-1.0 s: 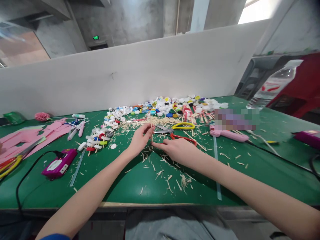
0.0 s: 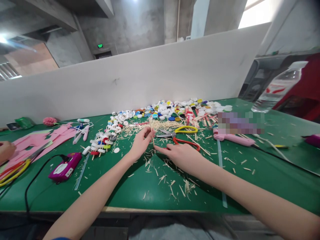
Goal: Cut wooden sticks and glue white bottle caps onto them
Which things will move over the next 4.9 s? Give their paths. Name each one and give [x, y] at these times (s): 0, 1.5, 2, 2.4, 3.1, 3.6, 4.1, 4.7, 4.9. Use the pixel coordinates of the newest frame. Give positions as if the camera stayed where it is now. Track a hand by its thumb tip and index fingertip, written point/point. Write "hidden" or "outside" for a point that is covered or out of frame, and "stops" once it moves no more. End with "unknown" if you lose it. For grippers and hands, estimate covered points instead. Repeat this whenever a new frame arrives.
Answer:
right hand: [173, 154]/[155, 146] [170, 154]/[156, 147] [166, 156]/[155, 149] [166, 158]/[154, 151] [165, 157]/[153, 148] stops

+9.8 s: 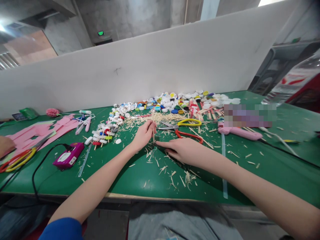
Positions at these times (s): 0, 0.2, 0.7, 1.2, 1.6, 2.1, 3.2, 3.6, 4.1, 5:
thin wooden stick: [154, 131] [154, 130] [154, 130] [154, 130] [154, 130] [154, 131] [153, 130] [153, 130] [154, 130] [143, 129]
red and black utility knife: [167, 150] [167, 150] [166, 146] [166, 146] [167, 149] [166, 146] [167, 144] [166, 144] [168, 145] [178, 141]
left hand: [155, 123]/[156, 130] [155, 123]/[156, 129] [155, 122]/[157, 128] [156, 123]/[157, 129] [156, 123]/[156, 129] [156, 123]/[156, 131] [155, 123]/[155, 130] [154, 123]/[155, 129] [155, 123]/[154, 130] [147, 119]/[142, 127]
right hand: [168, 150]/[156, 144] [168, 150]/[156, 144] [167, 147]/[155, 140] [166, 147]/[153, 139] [167, 150]/[156, 143] [168, 146]/[156, 138] [166, 145]/[155, 137] [165, 145]/[154, 138] [166, 146]/[154, 139] [165, 128]/[168, 131]

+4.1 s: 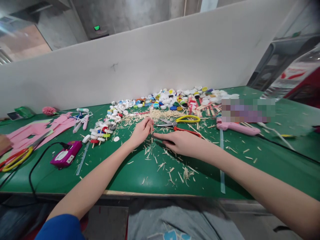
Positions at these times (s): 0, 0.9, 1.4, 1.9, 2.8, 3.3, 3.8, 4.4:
thin wooden stick: [152, 127] [141, 126] [152, 132] [151, 134] [152, 125] [153, 128] stops
red and black utility knife: [166, 141] [176, 137] [174, 149] [178, 140] [165, 141] [165, 145] stops
left hand: [153, 120]/[152, 127] [145, 116]/[140, 124] [159, 119]/[154, 130] [159, 116]/[155, 127] [153, 120]/[155, 120] [155, 122]/[157, 125] stops
right hand: [164, 143]/[153, 136] [163, 124]/[166, 128] [160, 132]/[151, 137] [168, 121]/[156, 130] [167, 141]/[153, 134] [168, 145]/[154, 139] [171, 143]/[154, 137] [165, 145]/[153, 138]

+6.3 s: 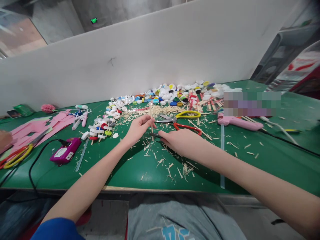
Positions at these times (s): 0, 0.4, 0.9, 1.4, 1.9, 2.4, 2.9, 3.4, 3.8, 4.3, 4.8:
thin wooden stick: [152, 125] [153, 123] [153, 124] [151, 124] [151, 125] [151, 125] [152, 124] [152, 125] [152, 125] [152, 124] [158, 125]
left hand: [155, 119]/[155, 124] [156, 119]/[156, 125] [156, 119]/[156, 125] [153, 119]/[152, 125] [153, 119]/[152, 123] [154, 120]/[153, 123] [154, 120]/[153, 123] [154, 120]/[152, 123] [154, 120]/[151, 123] [155, 120]/[150, 123] [162, 124]/[158, 127]
right hand: [163, 139]/[161, 137] [164, 140]/[163, 137] [164, 140]/[162, 138] [164, 144]/[165, 143] [163, 141]/[161, 137] [164, 142]/[162, 139] [165, 143]/[164, 141] [166, 145]/[165, 143] [165, 142]/[165, 140] [165, 141]/[164, 140] [165, 143]/[164, 143]

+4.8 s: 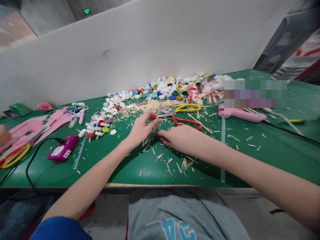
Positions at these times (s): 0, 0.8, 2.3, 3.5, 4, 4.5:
thin wooden stick: [157, 120] [151, 119] stops
left hand: [160, 119]/[156, 122] [153, 115]/[151, 119] [154, 115]/[151, 119] [152, 115]/[151, 120] stops
right hand: [163, 138]/[163, 138] [163, 138]/[163, 136] [163, 139]/[164, 137] [163, 133]/[162, 131] [163, 136]/[163, 134] [162, 134]/[161, 131]

